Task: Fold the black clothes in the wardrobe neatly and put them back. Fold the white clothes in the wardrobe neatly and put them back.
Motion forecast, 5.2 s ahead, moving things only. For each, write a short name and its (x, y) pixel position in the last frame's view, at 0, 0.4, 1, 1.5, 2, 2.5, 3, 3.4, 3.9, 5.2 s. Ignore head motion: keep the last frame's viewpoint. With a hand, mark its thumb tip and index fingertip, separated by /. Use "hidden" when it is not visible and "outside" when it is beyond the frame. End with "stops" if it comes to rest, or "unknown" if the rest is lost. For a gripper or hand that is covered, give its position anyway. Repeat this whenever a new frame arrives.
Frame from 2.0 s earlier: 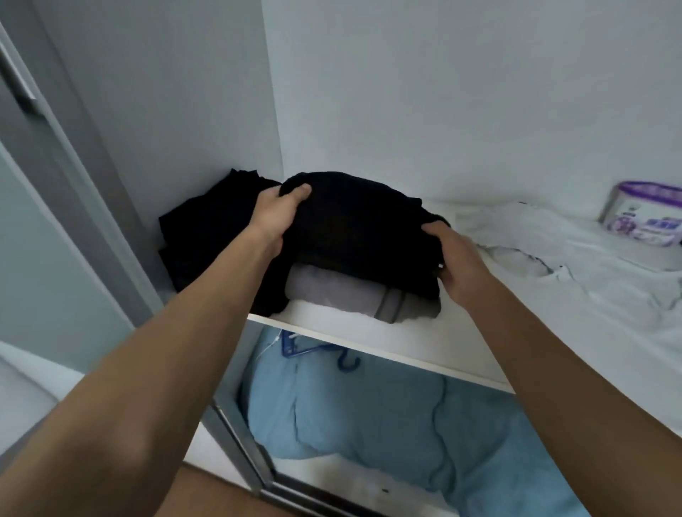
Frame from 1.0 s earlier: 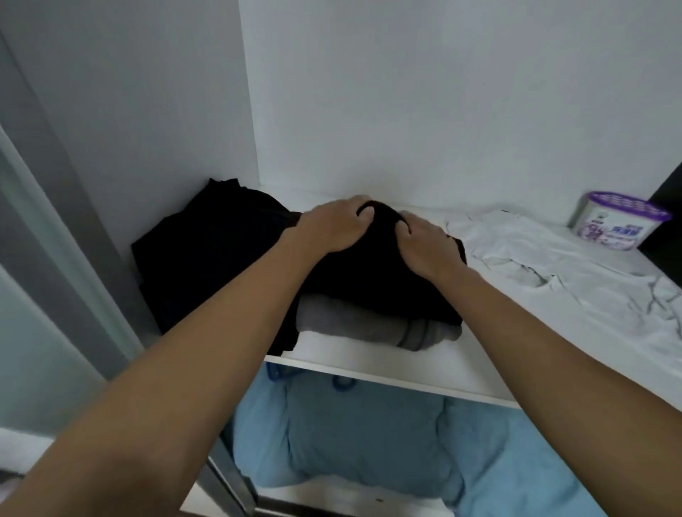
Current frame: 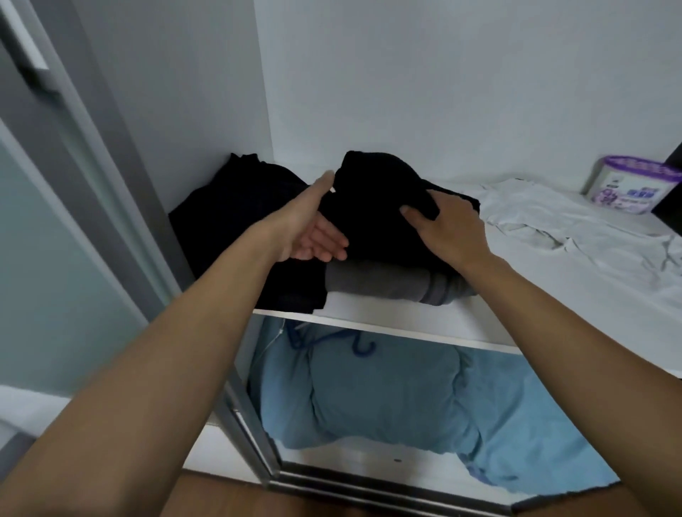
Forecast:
black garment: (380, 197) (363, 183) (309, 116) (238, 190) (222, 178) stops
white T-shirt with black print: (581, 245) (581, 245) (581, 245) (581, 245) (581, 245) (581, 245) (614, 267) (629, 341) (528, 470) outside
left hand: (332, 176)/(344, 249) (379, 173)/(367, 188) (293, 105)/(297, 110) (235, 171)/(168, 149) (306, 176)/(305, 163) (508, 243)/(515, 243) (590, 241)/(570, 269) (581, 296)/(599, 294) outside outside
right hand: (403, 204)/(411, 208) (389, 230)/(389, 204) (372, 123)/(343, 143) (259, 170)/(256, 166) (365, 167)/(353, 162) (606, 257)/(633, 240) (632, 270)/(635, 274) outside (544, 480)/(510, 464) outside

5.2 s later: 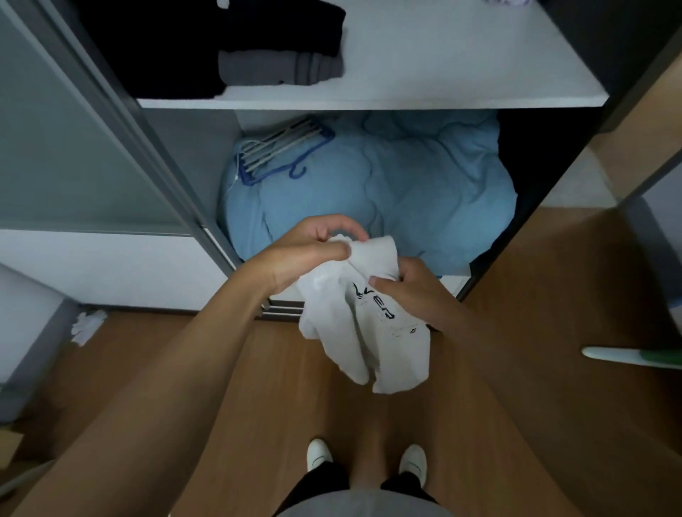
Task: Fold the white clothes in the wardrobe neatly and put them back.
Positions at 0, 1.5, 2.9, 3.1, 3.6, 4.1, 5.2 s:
white T-shirt with black print: (362, 309) (342, 286) (356, 334) (346, 337) (338, 329) (363, 314) (343, 330)
left hand: (352, 253)/(367, 243) (285, 217)/(285, 219) (370, 272)/(370, 285) (368, 272)/(369, 285) (365, 262)/(350, 255) (322, 259)/(335, 266) (292, 292)/(291, 304)
right hand: (370, 278)/(367, 272) (413, 277)/(424, 275) (386, 270)/(392, 248) (369, 282)/(376, 274) (382, 264)/(397, 272) (382, 246)/(396, 250) (402, 278)/(381, 290)

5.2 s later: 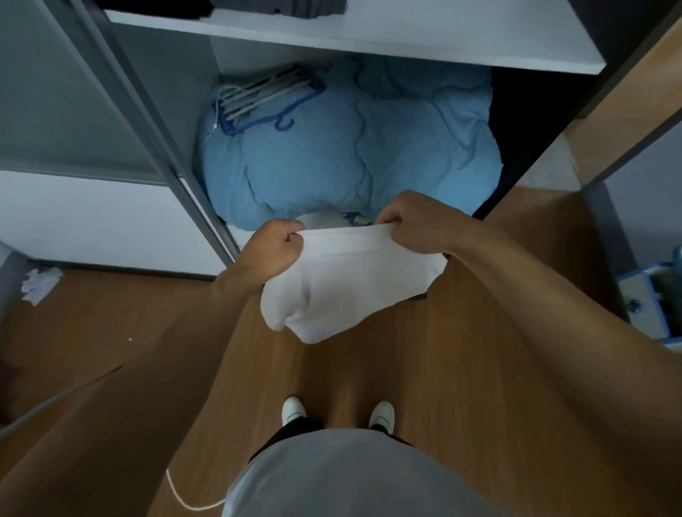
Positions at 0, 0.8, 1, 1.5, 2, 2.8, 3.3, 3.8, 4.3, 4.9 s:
white T-shirt with black print: (343, 275) (360, 304) (360, 302) (359, 299) (388, 282) (378, 277) (366, 271) (358, 276) (395, 266) (348, 294)
left hand: (287, 240)/(286, 251) (290, 268)/(292, 274) (307, 251)/(312, 261) (321, 234)/(324, 231) (360, 229)/(376, 237) (366, 234)/(366, 238) (348, 244)/(347, 244) (337, 215)/(331, 222) (370, 262)/(369, 249) (330, 253)/(340, 262)
right hand: (404, 226)/(380, 239) (372, 285)/(369, 277) (387, 271)/(373, 271) (364, 283)/(392, 279) (373, 240)/(380, 240) (427, 220)/(409, 237) (408, 233)/(408, 229) (400, 249)/(397, 258) (424, 218)/(415, 223) (381, 264)/(388, 262)

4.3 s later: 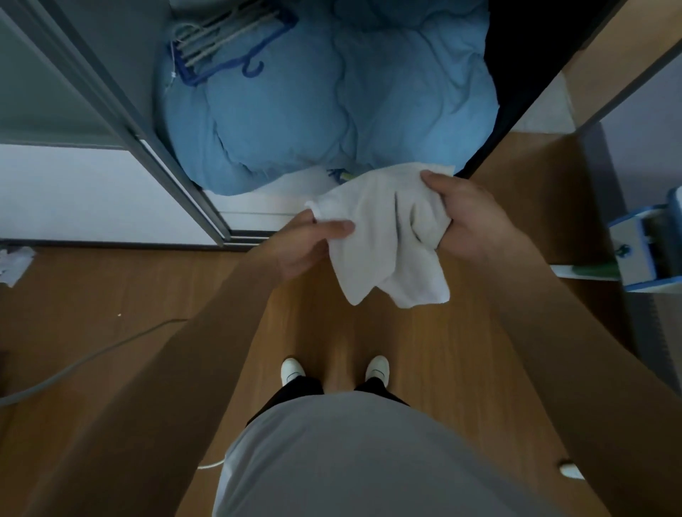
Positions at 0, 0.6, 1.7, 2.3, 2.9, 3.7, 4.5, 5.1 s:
white T-shirt with black print: (386, 229) (334, 263) (334, 267) (354, 265) (348, 249) (312, 243) outside outside
left hand: (358, 227)/(356, 211) (312, 219)/(325, 228) (302, 219)/(309, 219) (290, 189)/(270, 172) (315, 203)/(321, 208) (261, 218)/(242, 191) outside outside
right hand: (416, 173)/(406, 179) (370, 227)/(378, 224) (372, 261)/(380, 247) (382, 234)/(371, 223) (441, 154)/(404, 175) (362, 208)/(350, 189) outside outside

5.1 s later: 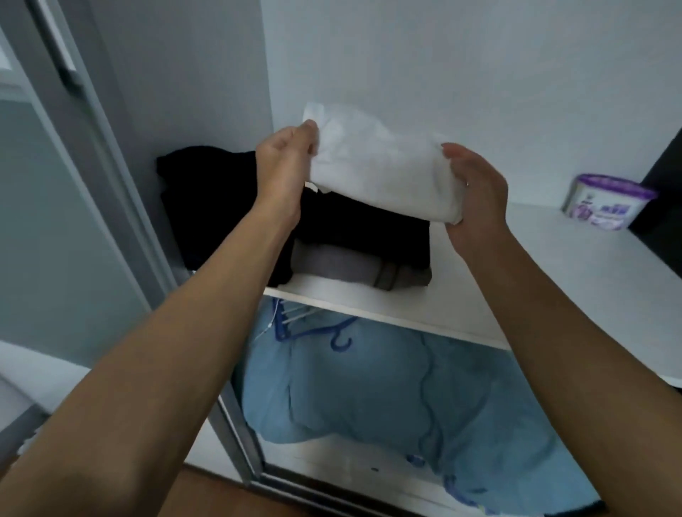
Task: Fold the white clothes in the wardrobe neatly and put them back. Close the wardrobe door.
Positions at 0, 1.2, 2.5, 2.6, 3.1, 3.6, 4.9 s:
black garment: (208, 176) (208, 176) (271, 147) (271, 146) (261, 146) (261, 146) hidden
pile of folded black clothes: (218, 229) (218, 229) (283, 186) (284, 182) (248, 187) (248, 187) hidden
stack of folded dark and grey clothes: (362, 245) (362, 245) (353, 202) (350, 202) (370, 205) (370, 205) hidden
white T-shirt with black print: (384, 165) (350, 208) (375, 162) (377, 163) (364, 167) (364, 167) hidden
sliding wardrobe door with frosted glass: (123, 187) (123, 187) (123, 187) (123, 187) (123, 187) (136, 194) (353, 279)
left hand: (314, 135)/(305, 153) (302, 219)/(312, 201) (304, 208)/(301, 164) (303, 206)/(299, 166) (190, 244)/(199, 208) (140, 260)/(134, 210) (418, 294)/(469, 250)
right hand: (448, 166)/(445, 154) (371, 238)/(383, 229) (361, 212)/(361, 177) (362, 212)/(361, 178) (273, 172)/(261, 177) (137, 143)/(138, 171) (673, 253)/(635, 244)

